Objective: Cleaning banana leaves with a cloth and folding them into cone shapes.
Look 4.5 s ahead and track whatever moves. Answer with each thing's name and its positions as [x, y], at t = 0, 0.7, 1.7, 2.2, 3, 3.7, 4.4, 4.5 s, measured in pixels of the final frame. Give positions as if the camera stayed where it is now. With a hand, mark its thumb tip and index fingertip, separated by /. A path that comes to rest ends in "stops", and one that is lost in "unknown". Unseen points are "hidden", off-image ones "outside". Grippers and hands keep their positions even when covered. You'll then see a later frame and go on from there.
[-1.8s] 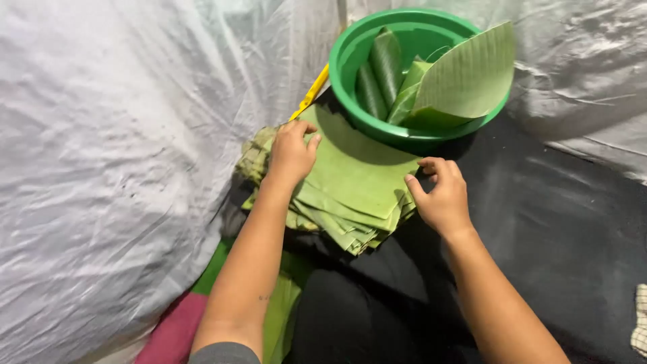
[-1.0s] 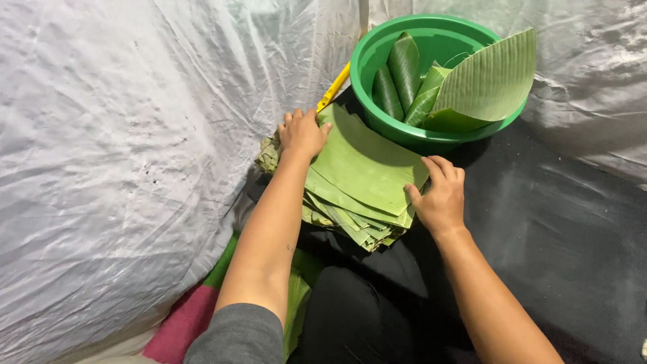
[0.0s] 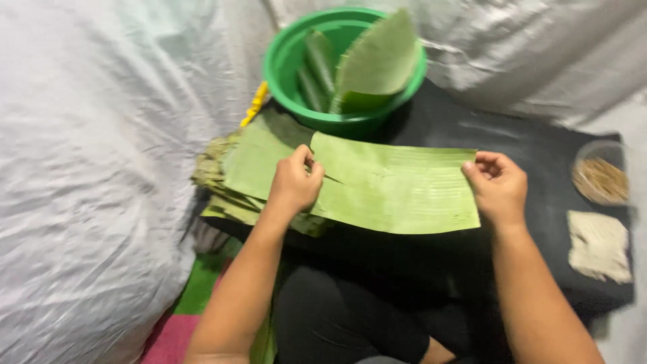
rectangular banana leaf piece: [394, 186] [481, 222] stops
white checkered cloth: [598, 246] [582, 231] [448, 213] [549, 240] [523, 216] [492, 197] [456, 215] [459, 218]
left hand: [317, 167]/[312, 168] [424, 203]/[421, 206] [419, 206]/[418, 204] [422, 207]/[419, 205] [422, 208]/[421, 204] stops
right hand: [466, 167]/[476, 156] [564, 220]/[571, 215] [430, 221]/[430, 204] [528, 243]/[538, 227] [499, 220]/[509, 205] [469, 207]/[480, 190] [442, 229]/[444, 207] [445, 232]/[447, 212]

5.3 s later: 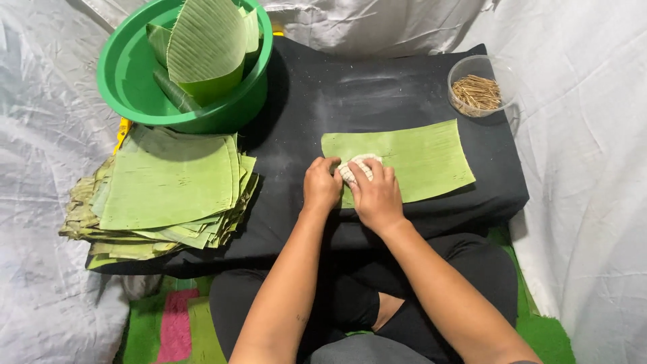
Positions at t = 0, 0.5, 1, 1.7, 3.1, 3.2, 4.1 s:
white checkered cloth: [360, 170] [459, 165] [357, 171] [464, 149] [427, 168] [452, 167] [415, 164]
right hand: [352, 184]/[350, 166] [448, 177]/[451, 156] [348, 185]/[348, 165] [448, 160]/[454, 143] [416, 181]/[416, 166] [436, 178]/[441, 161] [406, 178]/[403, 158]

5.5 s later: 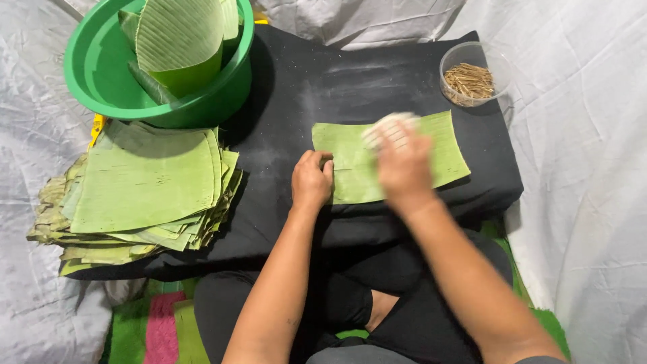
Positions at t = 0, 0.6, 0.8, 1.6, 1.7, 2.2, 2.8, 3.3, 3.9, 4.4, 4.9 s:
white checkered cloth: [390, 132] [443, 156] [464, 144] [455, 138] [452, 123] [393, 129] [384, 144] [439, 161] [350, 148] [460, 129] [370, 162]
right hand: [383, 152]/[378, 133] [425, 168]/[432, 148] [451, 154]/[458, 138] [442, 149]/[446, 130] [440, 135]/[446, 115] [382, 144]/[382, 123] [376, 163]/[370, 158] [429, 173]/[428, 154] [343, 162]/[338, 144] [449, 139]/[455, 120] [363, 178]/[360, 161]

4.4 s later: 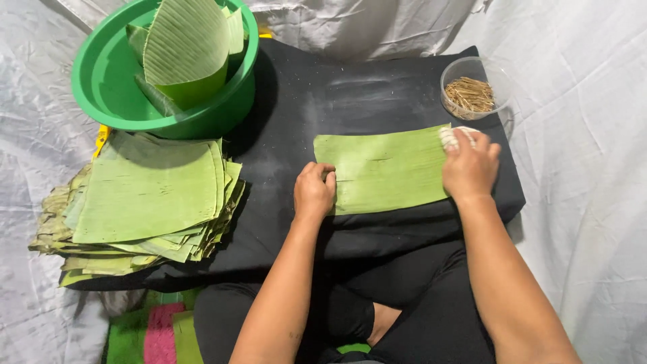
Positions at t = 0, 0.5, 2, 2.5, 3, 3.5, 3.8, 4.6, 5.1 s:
white checkered cloth: [460, 142] [372, 174] [408, 143] [441, 144] [405, 172] [409, 162] [352, 170] [386, 171] [326, 155]
left hand: [333, 177]/[332, 172] [331, 178]/[331, 172] [339, 178]/[339, 172] [338, 176]/[339, 171] [337, 156]/[326, 137] [432, 177]/[421, 151] [366, 184]/[359, 162] [389, 184]/[394, 161] [330, 177]/[325, 150]
right hand: [449, 151]/[455, 133] [365, 190]/[362, 172] [400, 160]/[390, 144] [430, 157]/[430, 138] [396, 173]/[404, 155] [438, 172]/[434, 154] stops

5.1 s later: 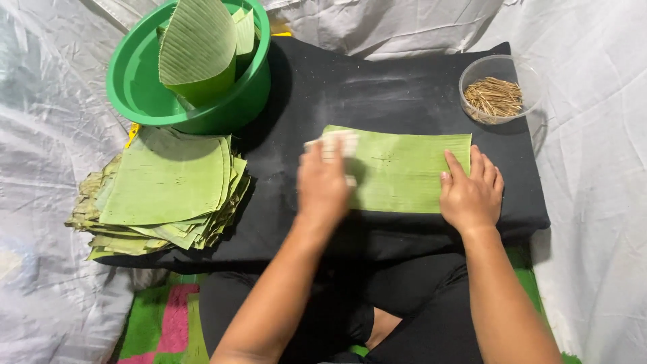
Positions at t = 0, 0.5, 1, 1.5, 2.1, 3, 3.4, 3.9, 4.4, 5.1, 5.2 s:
white checkered cloth: [332, 153] [383, 153] [375, 132] [370, 137] [426, 151] [410, 156] [344, 151] [406, 169] [322, 167] [377, 170] [345, 169]
left hand: [334, 175]/[331, 148] [386, 165]/[391, 145] [378, 149]/[384, 124] [371, 148]/[376, 128] [440, 169]/[434, 142] [409, 173]/[418, 147] [348, 169]/[351, 144] [404, 187]/[413, 159] [328, 178]/[327, 159] [382, 184]/[382, 163] [353, 182]/[350, 162]

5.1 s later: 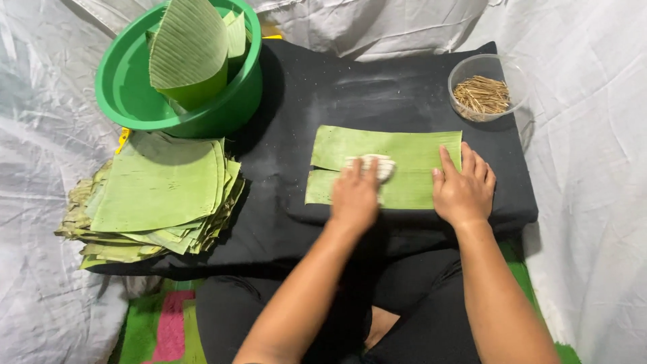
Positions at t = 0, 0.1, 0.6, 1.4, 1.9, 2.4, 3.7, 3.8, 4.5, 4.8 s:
rectangular banana leaf piece: [386, 168] [387, 167] [387, 166] [387, 168] [383, 169] [385, 168] [381, 163] [385, 156] [374, 164] [373, 161]
white checkered cloth: [370, 169] [338, 168] [396, 163] [367, 152] [343, 141] [407, 148] [267, 175] [267, 175] [267, 175] [271, 169]
left hand: [375, 183]/[375, 162] [347, 181]/[343, 162] [396, 182]/[404, 154] [374, 169]/[373, 139] [344, 151]/[348, 134] [407, 161]/[416, 139] [314, 147]/[296, 117] [312, 139]/[302, 115] [307, 187]/[312, 185] [287, 185]/[298, 165]
right hand: [435, 172]/[444, 150] [435, 171]/[443, 150] [436, 171]/[444, 150] [436, 172]/[443, 151] [433, 174]/[440, 152] [434, 173]/[442, 150] [448, 137]/[447, 125] [467, 131]/[457, 121] [467, 194]/[451, 189] [433, 168]/[432, 154]

